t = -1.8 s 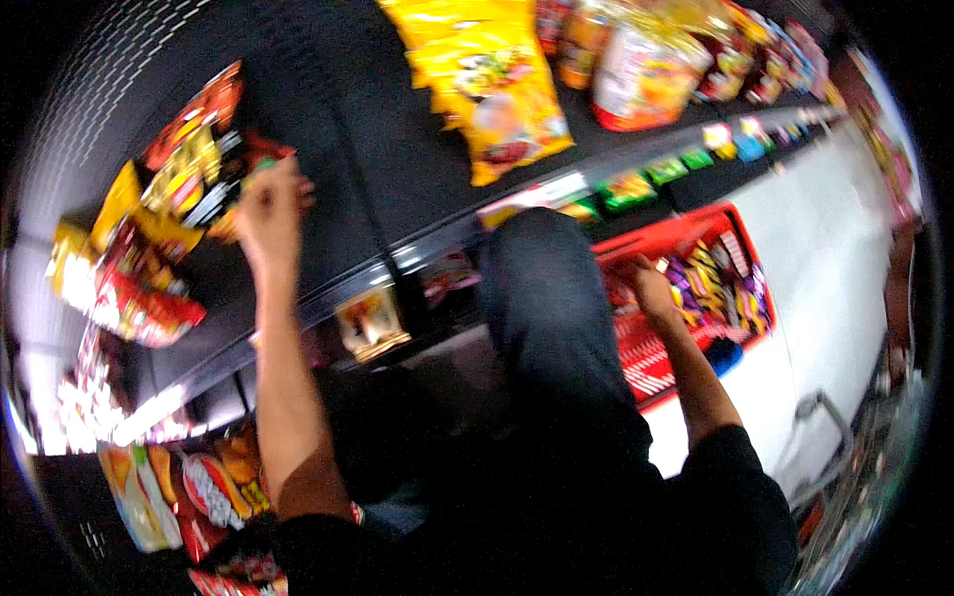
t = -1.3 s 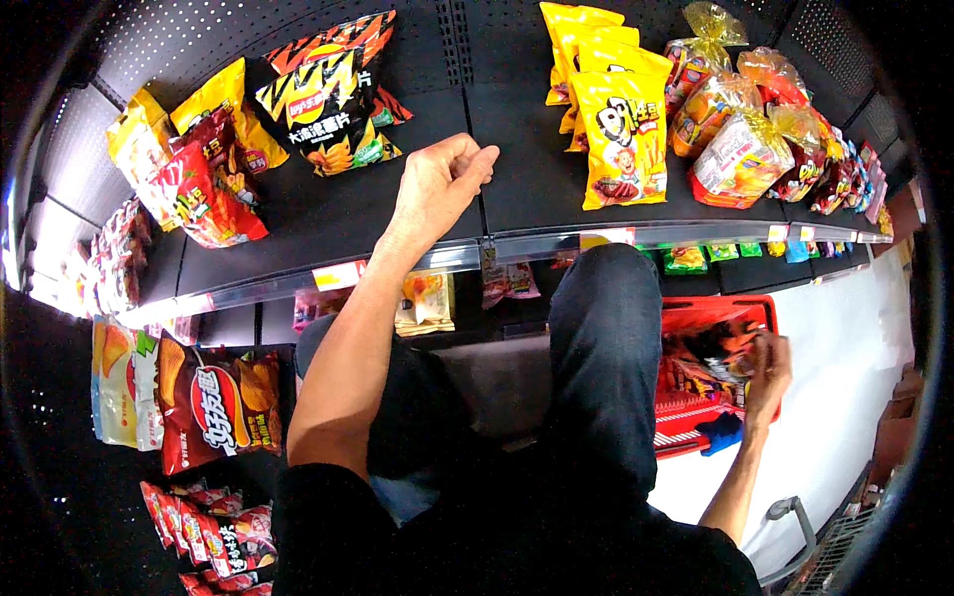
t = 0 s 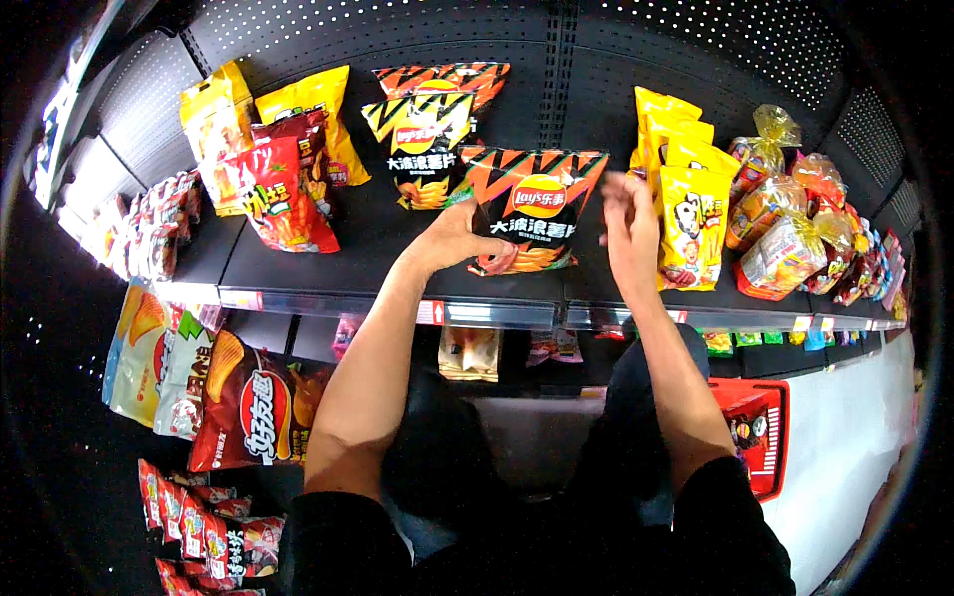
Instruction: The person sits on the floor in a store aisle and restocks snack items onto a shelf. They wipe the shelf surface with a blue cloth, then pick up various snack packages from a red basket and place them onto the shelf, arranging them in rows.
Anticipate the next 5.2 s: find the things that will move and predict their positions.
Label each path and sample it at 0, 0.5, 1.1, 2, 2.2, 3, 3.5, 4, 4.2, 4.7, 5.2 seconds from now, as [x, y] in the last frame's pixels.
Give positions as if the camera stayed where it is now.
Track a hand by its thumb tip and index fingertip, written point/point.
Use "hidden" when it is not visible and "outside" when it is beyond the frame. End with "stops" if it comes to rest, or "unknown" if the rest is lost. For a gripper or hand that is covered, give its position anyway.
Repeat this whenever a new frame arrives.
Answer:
red-orange and black Lay's chip bag: [529, 210] [455, 198] [417, 188] [423, 183] stops
left hand: [512, 248]/[508, 220] [425, 224]/[426, 193] [392, 205]/[375, 201] [346, 172]/[323, 148] [379, 145]/[353, 115] [556, 196]/[558, 157] [588, 212]/[593, 177] [591, 222]/[601, 188] [591, 224]/[603, 191] [592, 229]/[604, 195] [598, 232]/[609, 200]
right hand: [608, 202]/[611, 183] [491, 241]/[496, 213] [455, 230]/[463, 203] [520, 267]/[525, 233] [638, 308]/[647, 275] [685, 460]/[703, 450] [693, 463]/[705, 455] [710, 460]/[716, 457] [712, 458]/[717, 455] [728, 463]/[741, 455] [753, 462]/[752, 464]

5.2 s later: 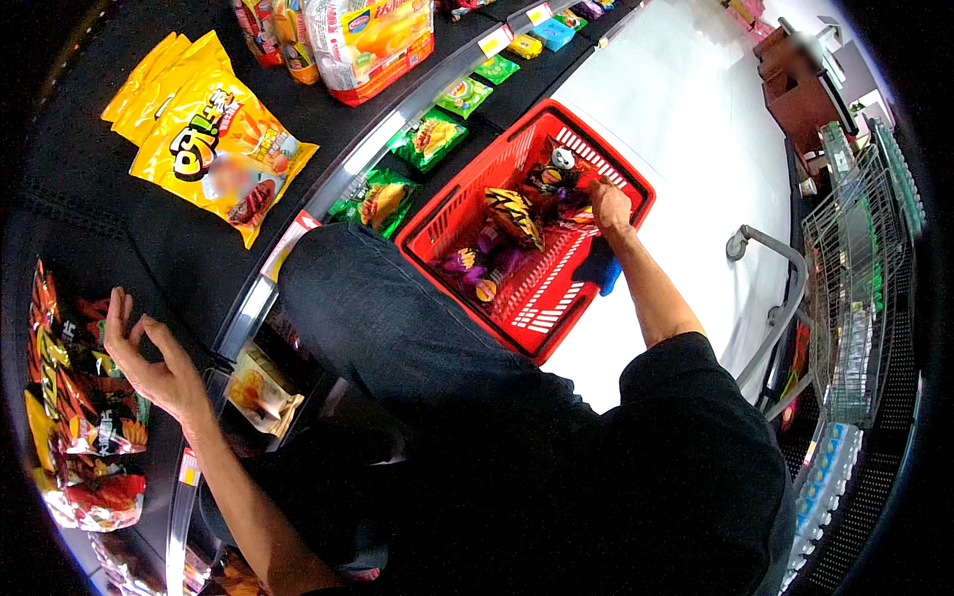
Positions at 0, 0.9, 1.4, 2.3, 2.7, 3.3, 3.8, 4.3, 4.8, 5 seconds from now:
purple and black Lay's chip bag: [575, 210] [372, 110] [99, 324] [104, 253] [91, 237] [91, 225] stops
left hand: [143, 319]/[117, 293] [331, 287]/[216, 175] [173, 317]/[141, 303] [124, 272]/[112, 269] [118, 261]/[96, 266] [123, 250]/[99, 258] [123, 247]/[100, 260] [124, 258]/[108, 265] [100, 297]/[123, 305] [113, 291]/[131, 308]
right hand: [594, 188]/[595, 190] outside [67, 238]/[61, 218] [135, 257]/[130, 202] [132, 232]/[128, 187] [137, 223]/[128, 179] [138, 225]/[131, 180] [144, 242]/[147, 227] [315, 283]/[329, 279] [494, 199]/[500, 176]

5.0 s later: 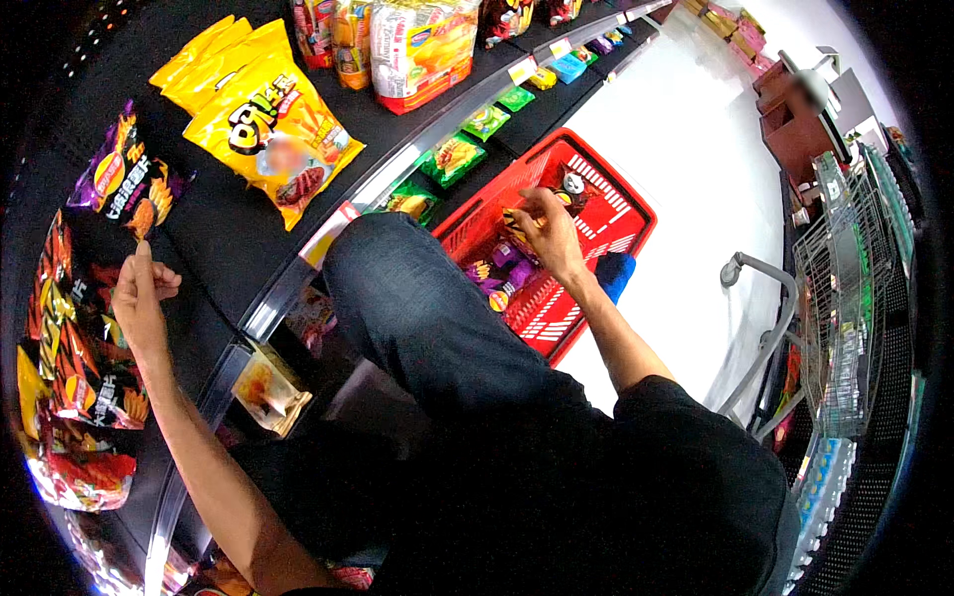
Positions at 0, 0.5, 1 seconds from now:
yellow and black Lay's chip bag: [520, 232] [535, 231] [568, 175]
left hand: [142, 248]/[157, 270] [161, 248]/[177, 267] [203, 242]/[213, 251]
right hand: [519, 213]/[526, 193] [556, 248]/[560, 238] [633, 153]/[620, 151]

